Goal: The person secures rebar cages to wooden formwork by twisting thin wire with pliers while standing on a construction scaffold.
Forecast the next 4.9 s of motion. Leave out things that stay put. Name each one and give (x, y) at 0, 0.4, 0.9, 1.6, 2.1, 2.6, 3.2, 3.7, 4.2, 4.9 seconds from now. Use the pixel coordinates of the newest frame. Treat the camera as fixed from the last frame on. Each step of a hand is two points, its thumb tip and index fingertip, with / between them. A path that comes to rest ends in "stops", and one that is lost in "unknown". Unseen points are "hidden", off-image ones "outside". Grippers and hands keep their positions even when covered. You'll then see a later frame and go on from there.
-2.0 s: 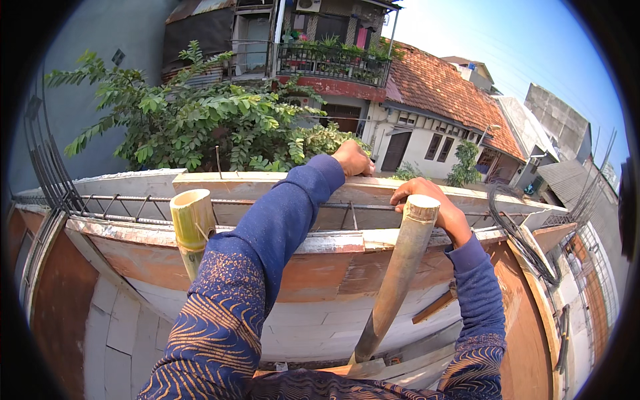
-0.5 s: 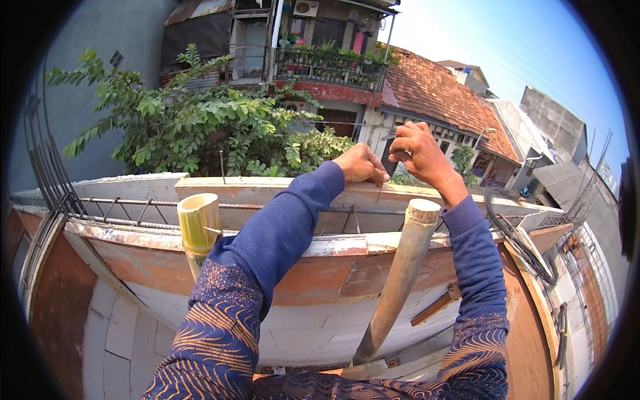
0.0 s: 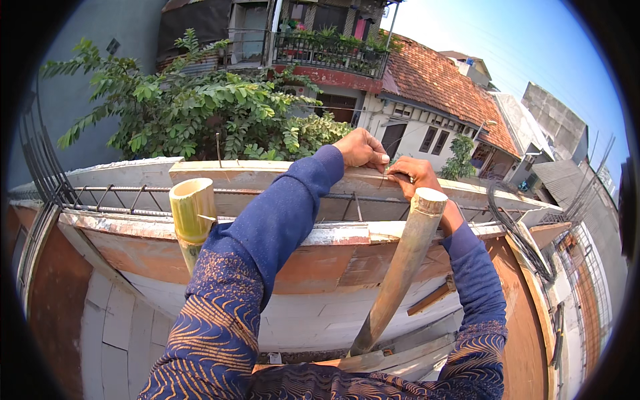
thin tie wire: (385, 172) (379, 162) (381, 174) (380, 177) (374, 173) (397, 178) (409, 179) (454, 230) (406, 283) (441, 265)
left hand: (388, 159)/(386, 162) (384, 158)/(387, 160) (372, 173)/(376, 167) (373, 173)/(375, 167) (368, 170)/(371, 165) (372, 173)/(375, 167) (367, 173)/(376, 171) (373, 173)/(381, 170) (371, 235)/(379, 216) (381, 245)/(394, 223)
right hand: (392, 181)/(389, 173) (386, 179)/(384, 175) (388, 168)/(389, 156) (393, 174)/(386, 174) (384, 177)/(377, 169) (424, 190)/(418, 183) (447, 190)/(444, 185) (489, 244)/(486, 239) (420, 290)/(417, 284) (458, 267)/(455, 265)

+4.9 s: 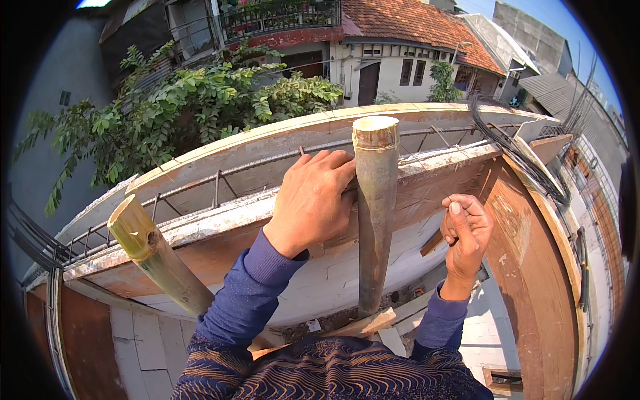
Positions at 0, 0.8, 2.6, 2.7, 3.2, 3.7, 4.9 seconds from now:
thin tie wire: (425, 205) (390, 190) (400, 213) (407, 203) (376, 194) (391, 199) (420, 207)
left hand: (343, 197)/(352, 168) (326, 198)/(304, 170) (309, 205)/(292, 180) (310, 203)/(292, 181) (318, 199)/(308, 172) (348, 165)/(356, 143) (349, 161)/(352, 152)
right hand: (446, 203)/(442, 201) (390, 205)/(379, 207) (423, 233)/(415, 225) (432, 226)/(420, 219) (394, 217)/(386, 215) (410, 219)/(401, 216) (445, 223)/(443, 219)

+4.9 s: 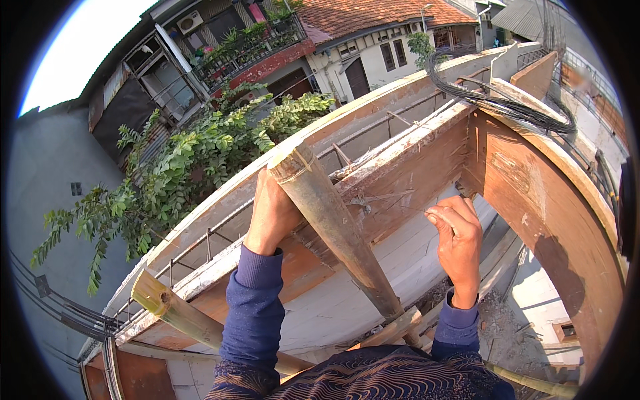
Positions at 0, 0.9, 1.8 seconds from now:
thin tie wire: (400, 204) (273, 75) (292, 86)
left hand: (313, 184)/(314, 175) (311, 180)/(289, 126) (308, 180)/(294, 129)
right hand: (433, 211)/(431, 207) (275, 21)/(269, 42) (298, 31)/(292, 47)

